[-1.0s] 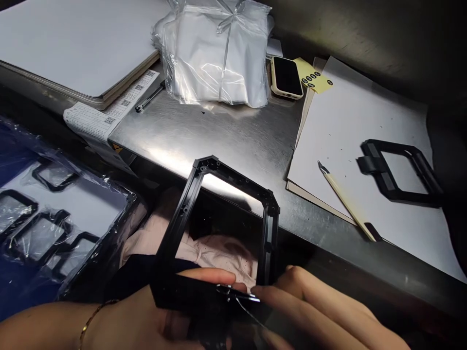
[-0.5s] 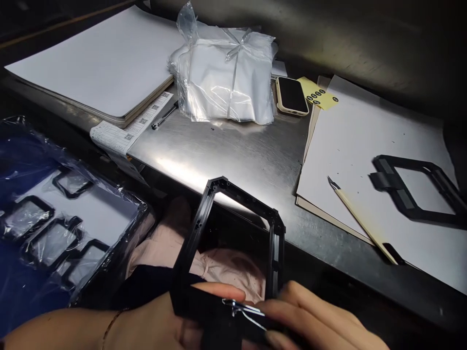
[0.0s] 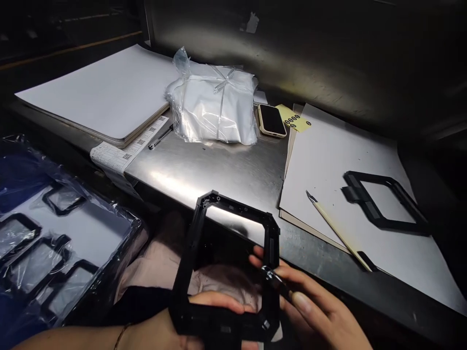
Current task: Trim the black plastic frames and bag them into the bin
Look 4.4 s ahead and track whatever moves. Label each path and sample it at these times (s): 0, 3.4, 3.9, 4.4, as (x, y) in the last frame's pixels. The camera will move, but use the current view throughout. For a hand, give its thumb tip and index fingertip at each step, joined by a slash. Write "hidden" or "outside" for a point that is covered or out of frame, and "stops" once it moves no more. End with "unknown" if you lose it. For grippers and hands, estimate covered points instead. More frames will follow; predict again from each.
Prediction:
black plastic frame: (228, 267) (173, 216) (164, 220) (157, 225)
metal nail clipper: (277, 282) (311, 180) hidden hidden
clear plastic bag: hidden hidden (212, 109) (252, 135)
left hand: outside/(252, 314) (151, 201)/(160, 200) unknown
right hand: (294, 286)/(278, 272) (207, 160)/(196, 177) (224, 92)/(225, 90) (275, 109)/(270, 122)

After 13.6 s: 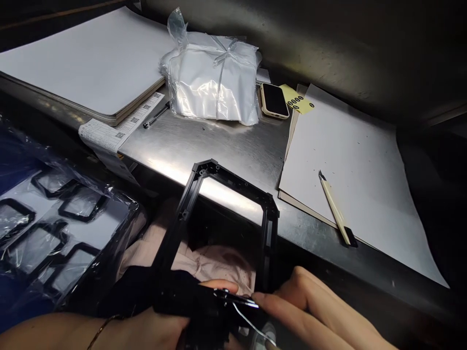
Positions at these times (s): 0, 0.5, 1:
left hand: (225, 315)/outside (229, 311)/outside outside/(245, 303)

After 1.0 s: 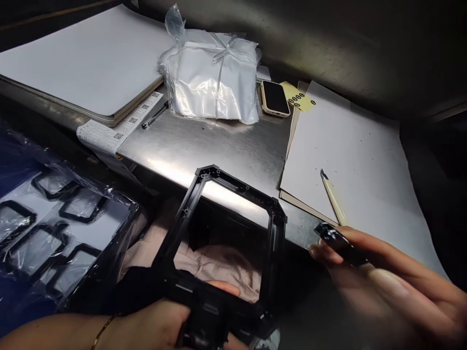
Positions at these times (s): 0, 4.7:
black plastic frame: (223, 253) (244, 284)
left hand: outside/(247, 307) (217, 314)/(235, 277)

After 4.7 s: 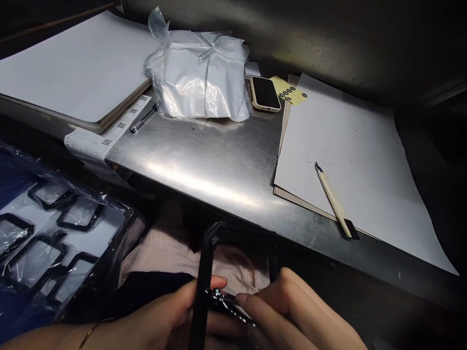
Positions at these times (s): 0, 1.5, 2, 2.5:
left hand: (205, 321)/(227, 279) (209, 302)/(235, 276) (210, 277)/(242, 282) (210, 344)/(223, 290)

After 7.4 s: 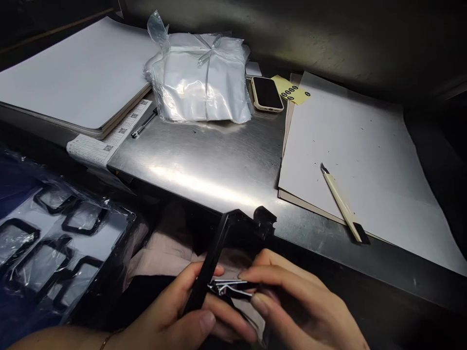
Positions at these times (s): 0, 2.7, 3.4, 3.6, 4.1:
black plastic frame: (237, 277) (228, 275) (236, 285) (230, 285) (193, 298)
metal nail clipper: (230, 289) (226, 289) (320, 187) (333, 187) (360, 185)
cream-handled craft knife: (340, 201) (340, 201) (340, 201) (340, 201) (340, 191)
left hand: (218, 306)/(231, 274) (217, 308)/(226, 270) (201, 283)/(213, 265) (187, 268)/(205, 254) (204, 221)/(207, 257)
right hand: (256, 288)/(239, 276) (253, 306)/(238, 294) (322, 207)/(326, 188) (335, 194)/(339, 182) (345, 195)/(349, 192)

